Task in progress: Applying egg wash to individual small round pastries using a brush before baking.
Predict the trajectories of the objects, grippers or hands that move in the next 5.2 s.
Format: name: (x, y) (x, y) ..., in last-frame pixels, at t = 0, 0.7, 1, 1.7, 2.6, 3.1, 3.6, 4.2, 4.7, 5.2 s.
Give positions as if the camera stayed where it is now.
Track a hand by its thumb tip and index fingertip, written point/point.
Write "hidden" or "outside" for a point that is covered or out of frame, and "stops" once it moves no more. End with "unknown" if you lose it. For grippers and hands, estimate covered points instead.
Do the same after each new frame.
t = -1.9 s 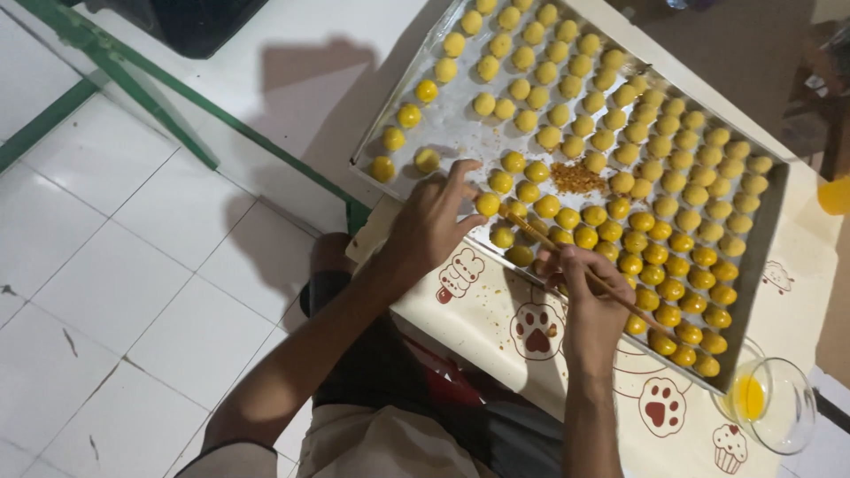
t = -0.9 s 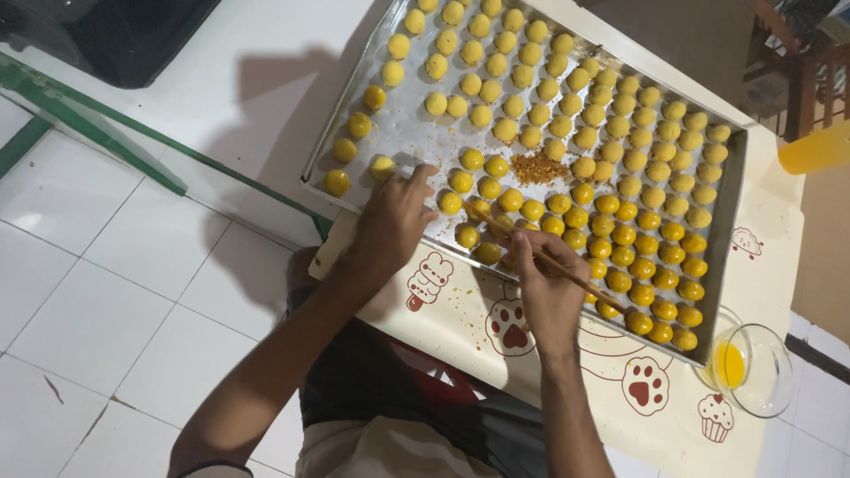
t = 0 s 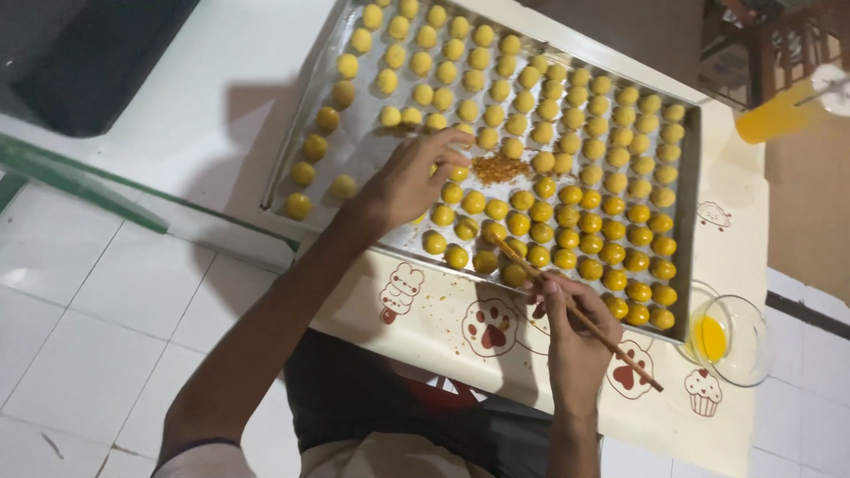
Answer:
wooden-handled brush: (574, 311) (629, 353) (640, 356) (643, 354) (635, 330) (540, 308) (541, 319) (637, 394) (829, 457) (795, 416)
round yellow pastry ball: (343, 187) (343, 187) (343, 187) (343, 187) (343, 187) (343, 187) (351, 183) (534, 289) (593, 365) (673, 383)
left hand: (451, 171)/(471, 146) (481, 165)/(503, 177) (475, 180)/(475, 196) (488, 173)/(477, 184) (441, 155)/(457, 153) (324, 193)/(339, 172) (357, 196)/(340, 161) (529, 308)/(521, 281) (578, 382)/(573, 351) (651, 402)/(647, 363)
right hand: (548, 284)/(540, 278) (608, 322)/(599, 314) (620, 324)/(611, 314) (624, 321)/(615, 313) (616, 299)/(608, 290) (521, 288)/(515, 281) (518, 297)/(514, 289) (631, 369)/(613, 360) (795, 414)/(793, 410) (768, 385)/(765, 377)

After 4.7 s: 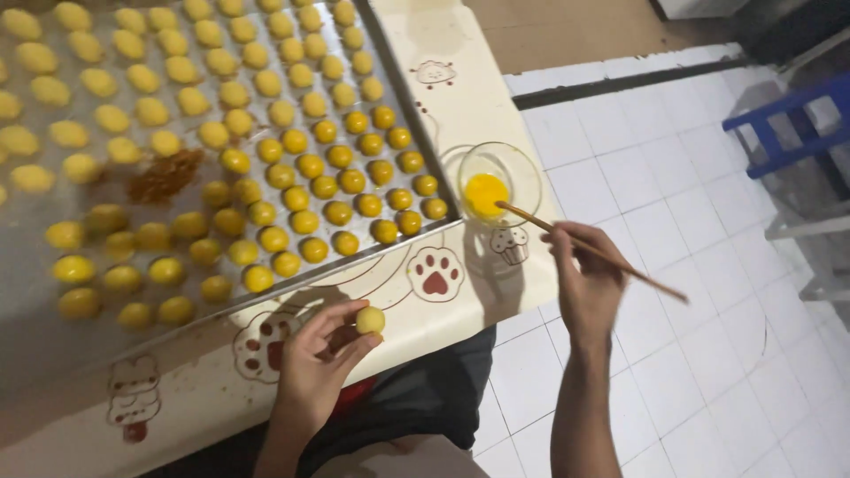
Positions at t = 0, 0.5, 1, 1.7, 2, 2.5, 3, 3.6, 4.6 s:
wooden-handled brush: (591, 250) (563, 227) (573, 226) (563, 240) (565, 250) (549, 245) (567, 261) (574, 274) (517, 327)
round yellow pastry ball: (371, 320) (450, 280) (476, 265) (472, 273) (466, 276) (460, 284) (449, 285) (435, 280) (383, 292)
left hand: (380, 337)/(369, 306) (452, 304)/(436, 268) (471, 287)/(462, 261) (467, 294)/(457, 266) (464, 297)/(455, 269) (459, 305)/(451, 273) (449, 304)/(442, 273) (438, 304)/(427, 268) (394, 316)/(380, 275)
right hand: (554, 232)/(554, 227) (532, 216)/(529, 209) (539, 213)/(542, 207) (536, 223)/(537, 215) (541, 232)/(541, 222) (525, 231)/(525, 217) (546, 240)/(548, 228) (559, 254)/(557, 247) (494, 317)/(489, 309)

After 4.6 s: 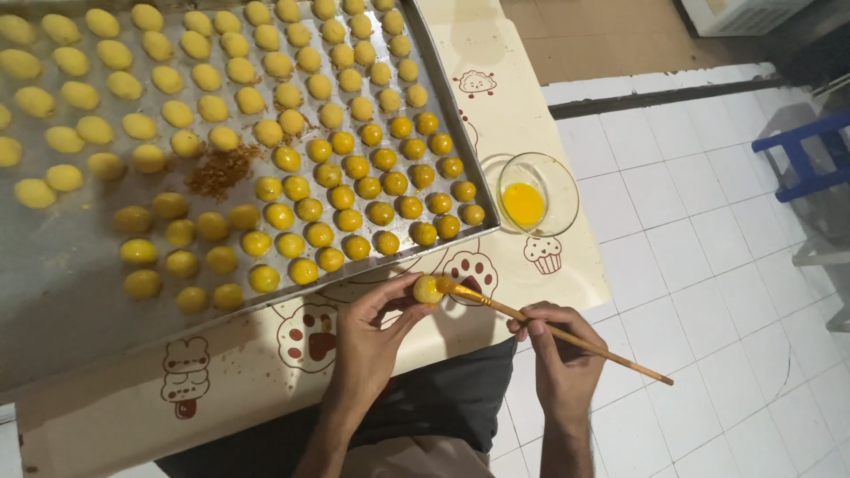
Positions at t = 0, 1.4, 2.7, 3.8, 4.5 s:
wooden-handled brush: (554, 332) (619, 453) (575, 419) (543, 403) (538, 439)
round yellow pastry ball: (428, 288) (512, 359) (465, 327) (433, 320) (419, 326)
left hand: (433, 313)/(420, 273) (507, 380)/(506, 341) (459, 349)/(453, 322) (428, 342)/(417, 326) (419, 349)/(400, 309)
right hand: (532, 320)/(526, 313) (610, 437)/(601, 428) (560, 404)/(554, 394) (525, 389)/(521, 378) (512, 418)/(511, 405)

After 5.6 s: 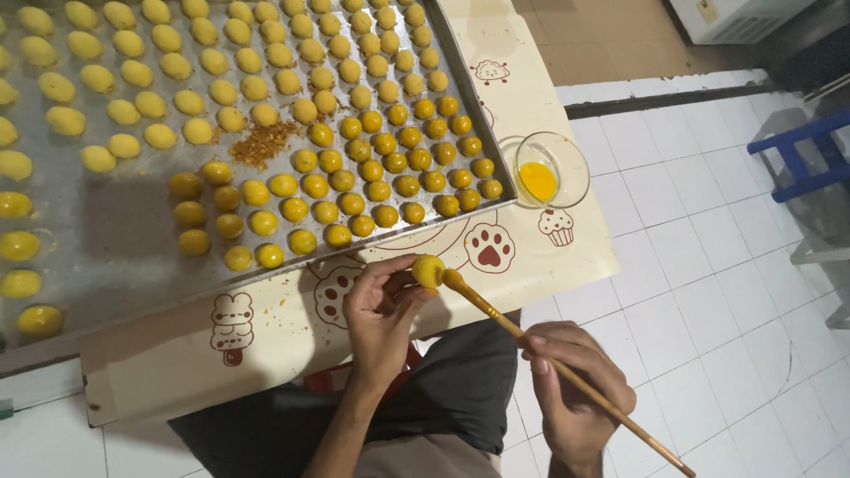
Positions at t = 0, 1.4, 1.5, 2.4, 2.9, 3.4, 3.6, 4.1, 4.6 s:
wooden-handled brush: (560, 368) (566, 357) (573, 353) (569, 345) (560, 372) (552, 352) (555, 345) (486, 315) (340, 281)
round yellow pastry ball: (428, 271) (435, 282) (436, 283) (433, 283) (432, 281) (429, 276) (424, 273) (309, 277) (206, 271)
left hand: (435, 292)/(413, 261) (430, 300)/(427, 267) (430, 301)/(429, 268) (425, 304)/(438, 284) (424, 304)/(425, 269) (427, 297)/(422, 268) (422, 291)/(416, 265) (310, 297)/(288, 264) (209, 296)/(191, 265)
right hand: (536, 352)/(530, 345) (546, 344)/(535, 332) (554, 338)/(545, 327) (559, 335)/(544, 327) (558, 363)/(544, 352) (547, 340)/(538, 338) (547, 332)/(535, 326) (472, 299)/(460, 294) (319, 268)/(306, 286)

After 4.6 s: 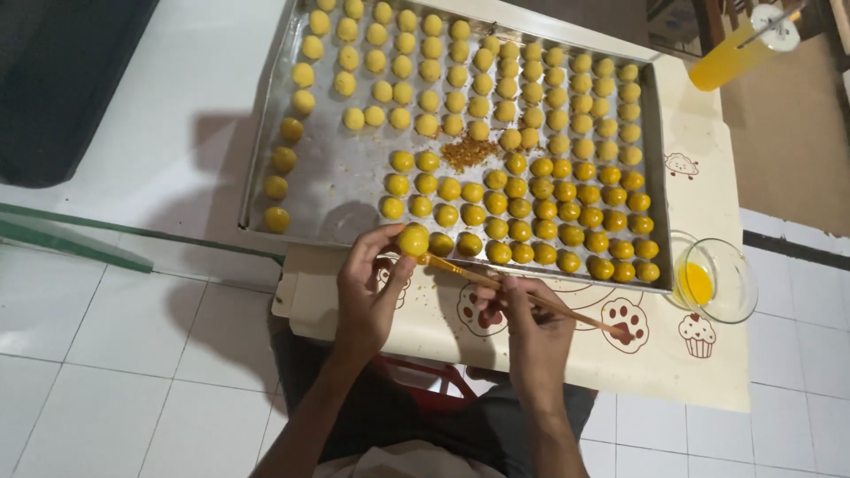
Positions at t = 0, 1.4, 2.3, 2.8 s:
wooden-handled brush: (521, 295) (479, 267) (481, 272) (479, 274)
round yellow pastry ball: (413, 239) (384, 226) (388, 231) (388, 231)
left hand: (411, 260)/(403, 230) (380, 246)/(370, 190) (375, 246)/(374, 210) (368, 237)/(372, 211)
right hand: (509, 277)/(487, 286) (448, 248)/(438, 255) (450, 254)/(442, 250) (447, 256)/(439, 253)

